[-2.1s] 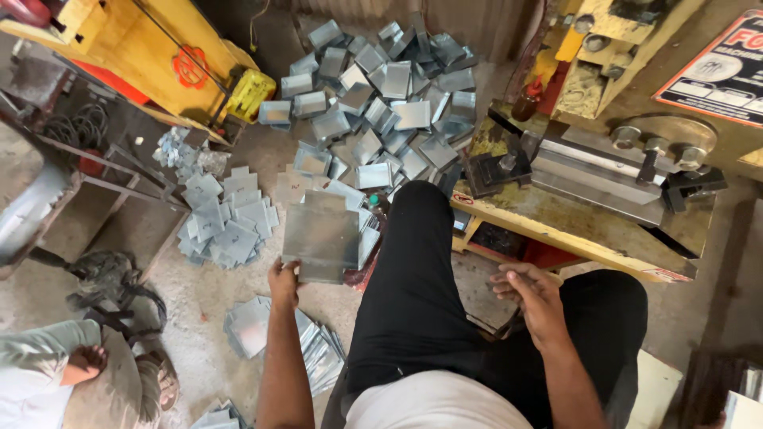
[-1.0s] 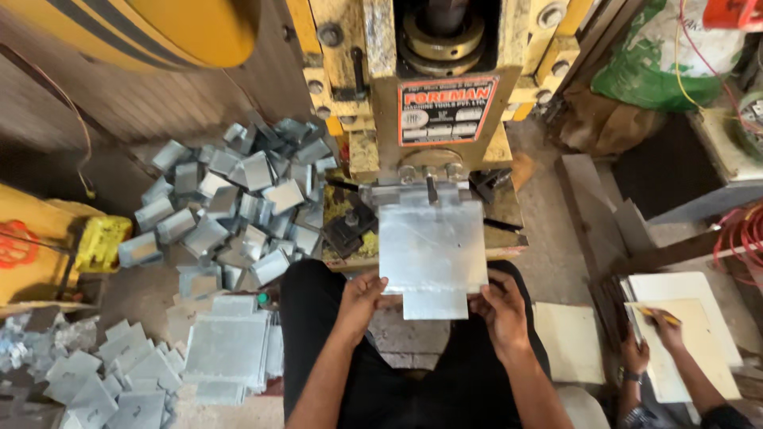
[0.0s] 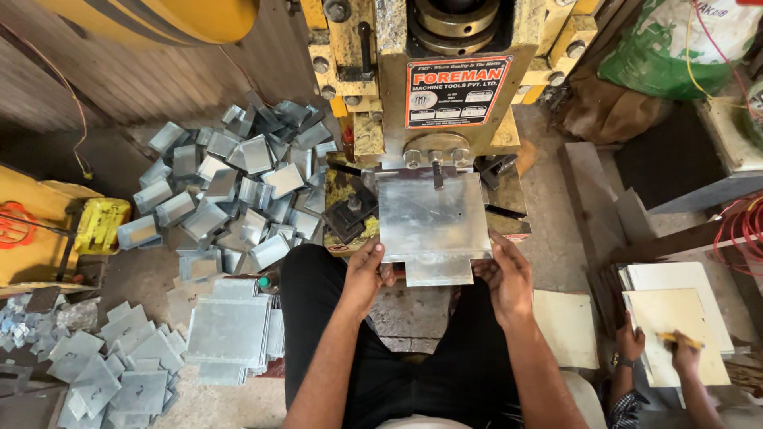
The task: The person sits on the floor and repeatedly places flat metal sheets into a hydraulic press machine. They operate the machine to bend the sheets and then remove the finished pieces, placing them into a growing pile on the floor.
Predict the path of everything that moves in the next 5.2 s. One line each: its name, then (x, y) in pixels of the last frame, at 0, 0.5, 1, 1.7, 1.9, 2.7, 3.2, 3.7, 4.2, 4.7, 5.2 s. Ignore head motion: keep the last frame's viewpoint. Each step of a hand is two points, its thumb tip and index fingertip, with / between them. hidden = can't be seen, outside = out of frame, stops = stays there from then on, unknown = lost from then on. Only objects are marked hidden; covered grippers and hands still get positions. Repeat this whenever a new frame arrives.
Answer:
notched galvanized metal sheet: (433, 219) (436, 215) (442, 224) (428, 228) (429, 228) (433, 213) (437, 204) (425, 210) (430, 209) (433, 190) (451, 246)
left hand: (380, 245)/(392, 235) (359, 237)/(396, 239) (402, 265)/(423, 244) (387, 260)/(388, 246) (390, 262)/(388, 244) (387, 254)/(391, 238) (370, 230)/(413, 241) (390, 246)/(392, 231) (388, 257)/(397, 256) (431, 238)/(429, 240) (407, 248)/(417, 251)
right hand: (495, 249)/(487, 232) (511, 210)/(484, 210) (446, 325)/(430, 307) (477, 262)/(482, 237) (476, 260)/(482, 234) (491, 235)/(486, 220) (493, 205)/(484, 211) (436, 250)/(425, 245) (436, 248)/(431, 247) (454, 247)/(447, 244) (522, 231)/(483, 225)

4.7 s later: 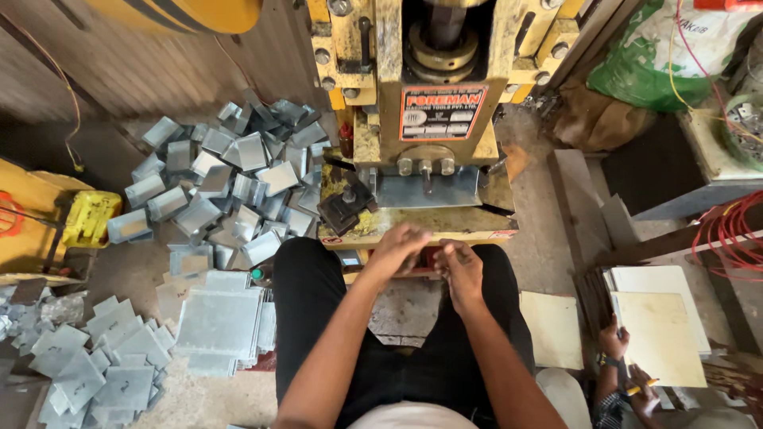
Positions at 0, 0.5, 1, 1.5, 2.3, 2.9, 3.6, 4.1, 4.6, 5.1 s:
notched galvanized metal sheet: (427, 188) (443, 243) (421, 197) (425, 192) (435, 218) (367, 257) (164, 151) hidden hidden hidden
notched galvanized metal sheet: (217, 323) (217, 323) (217, 323) (217, 323) (217, 323) (217, 323) (217, 323) (216, 330) (217, 337) (162, 316)
left hand: (425, 236)/(422, 238) (401, 245)/(410, 248) (394, 241)/(375, 211) (393, 228)/(375, 197) (405, 266)/(389, 238) (332, 286)/(336, 296) (236, 278)/(204, 271) (242, 377)/(185, 367) (220, 371)/(186, 398) (152, 360)/(147, 350)
right hand: (447, 245)/(440, 242) (514, 230)/(476, 224) (436, 235)/(468, 203) (442, 225)/(469, 199) (469, 233)/(488, 215) (406, 297)/(406, 260) (384, 300)/(376, 290) (377, 300)/(371, 290) (374, 306)/(368, 298) (376, 300)/(368, 294)

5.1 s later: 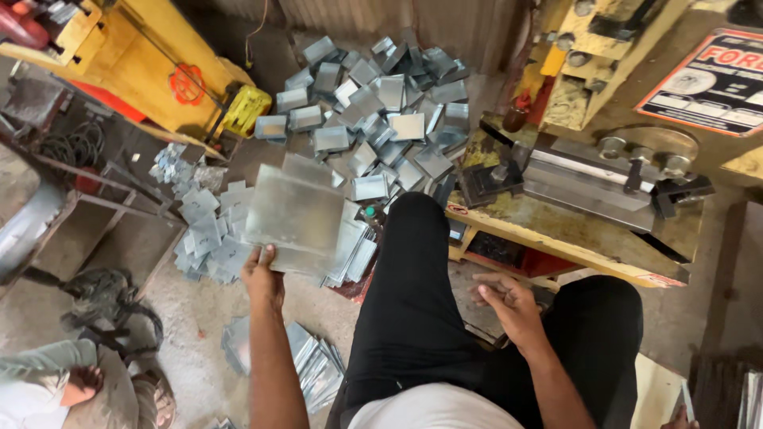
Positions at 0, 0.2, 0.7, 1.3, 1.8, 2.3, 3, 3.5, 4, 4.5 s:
notched galvanized metal sheet: (294, 217) (355, 205) (556, 248) (584, 234) (586, 236) (591, 231) (586, 230) (578, 227) (595, 206) (623, 241)
left hand: (271, 247)/(269, 238) (312, 239)/(309, 224) (489, 264)/(496, 253) (510, 240)/(511, 242) (500, 228)/(519, 228) (495, 220)/(530, 224) (523, 233)/(525, 228) (506, 241)/(517, 238) (487, 220)/(517, 240) (528, 244)/(543, 252)
right hand: (483, 290)/(475, 280) (491, 293)/(488, 275) (574, 308)/(578, 292) (626, 291)/(634, 272) (658, 297)/(637, 272) (706, 254)/(662, 234) (665, 310)/(677, 288) (627, 296)/(633, 266) (686, 284)/(638, 259) (639, 278)/(656, 261)

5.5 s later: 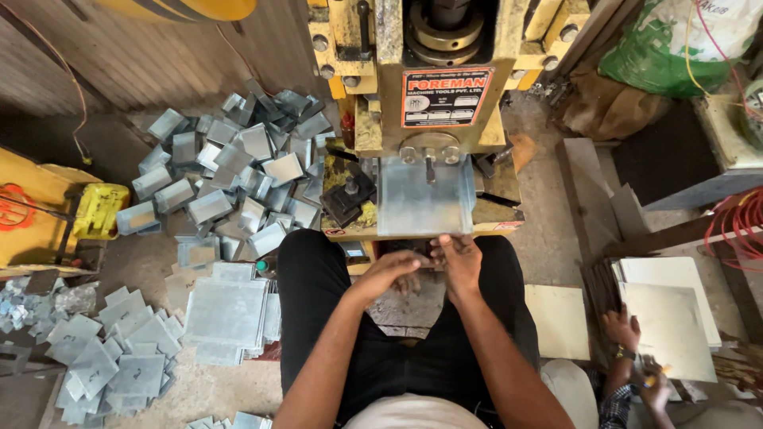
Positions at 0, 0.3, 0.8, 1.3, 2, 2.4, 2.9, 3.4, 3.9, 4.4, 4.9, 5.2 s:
notched galvanized metal sheet: (424, 197) (426, 185) (440, 243) (426, 187) (425, 184) (430, 184) (418, 242) (270, 213) (172, 175) stops
notched galvanized metal sheet: (223, 312) (223, 312) (223, 312) (223, 312) (223, 312) (223, 312) (223, 312) (223, 312) (223, 312) (229, 321) (225, 325) (225, 329)
left hand: (418, 259)/(424, 262) (437, 199)/(441, 218) (377, 218)/(402, 222) (395, 222)/(382, 196) (391, 219)/(374, 214) (405, 209)/(383, 182) (362, 261)/(373, 274) (267, 253)/(273, 244) (244, 319)/(184, 330) (250, 366)/(188, 359) (250, 374)/(190, 372) (254, 377)/(192, 381)
right hand: (443, 235)/(443, 234) (465, 236)/(447, 236) (493, 215)/(480, 191) (446, 218)/(472, 185) (446, 217)/(469, 195) (443, 204)/(466, 180) (463, 246)/(471, 230) (373, 296)/(359, 278) (382, 302)/(373, 297) (379, 299)/(369, 294) stops

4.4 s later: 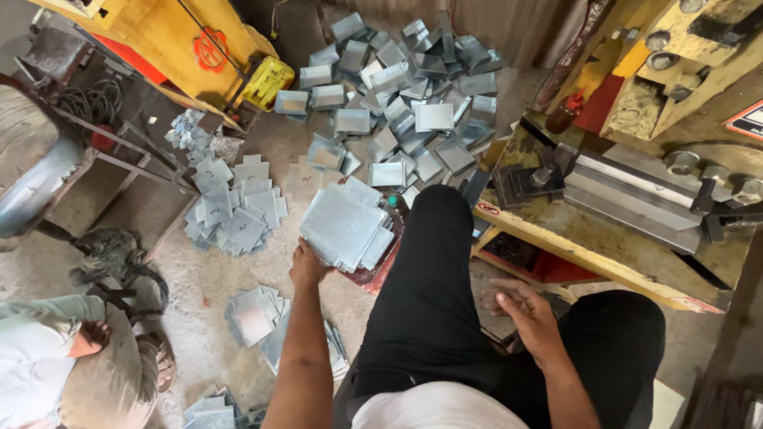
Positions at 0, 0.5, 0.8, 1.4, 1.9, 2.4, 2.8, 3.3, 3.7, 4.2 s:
notched galvanized metal sheet: (341, 225) (337, 227) (336, 231) (333, 225) (440, 195) (595, 252) (613, 244) (621, 240) (640, 236) (657, 262)
left hand: (337, 271)/(296, 236) (334, 277)/(293, 247) (336, 282)/(292, 254) (316, 240)/(317, 238) (411, 250)/(407, 235) (524, 251)/(528, 256) (540, 242)/(550, 245) (552, 242)/(565, 237) (532, 218)/(556, 238) (546, 254)/(581, 253)
right hand: (501, 295)/(491, 284) (502, 291)/(493, 280) (498, 290)/(490, 279) (487, 295)/(477, 285) (527, 292)/(516, 271) (630, 314)/(636, 290) (650, 304)/(669, 282) (683, 297)/(680, 274) (748, 315)/(698, 281) (680, 309)/(684, 292)

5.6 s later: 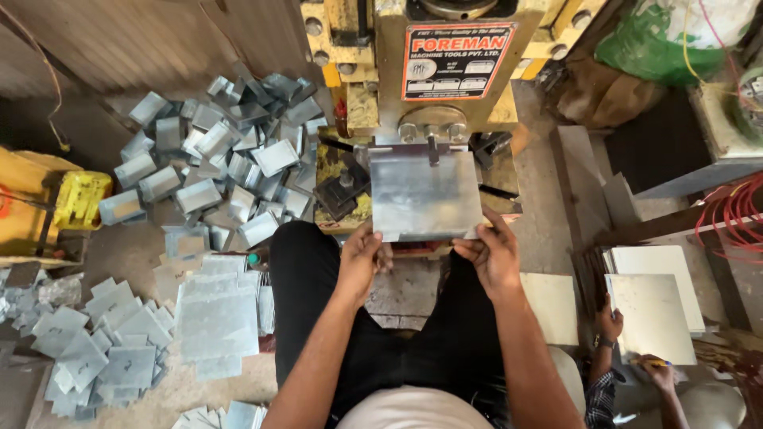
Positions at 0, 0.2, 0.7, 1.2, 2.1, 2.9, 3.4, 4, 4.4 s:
notched galvanized metal sheet: (426, 193) (428, 193) (439, 173) (468, 191) (423, 183) (445, 228) (421, 185) (425, 172) (420, 177)
left hand: (379, 230)/(383, 216) (380, 228)/(385, 213) (360, 216)/(387, 221) (414, 228)/(422, 215) (411, 254)/(418, 264) (425, 251)/(434, 259) (389, 236)/(369, 200) (387, 208)/(373, 180) (381, 204)/(365, 203)
right hand: (482, 226)/(480, 205) (492, 215)/(479, 201) (516, 204)/(480, 205) (492, 218)/(495, 201) (433, 224)/(431, 225) (517, 221)/(478, 209) (442, 230)/(467, 200) (451, 208)/(471, 181) (446, 205)/(469, 180)

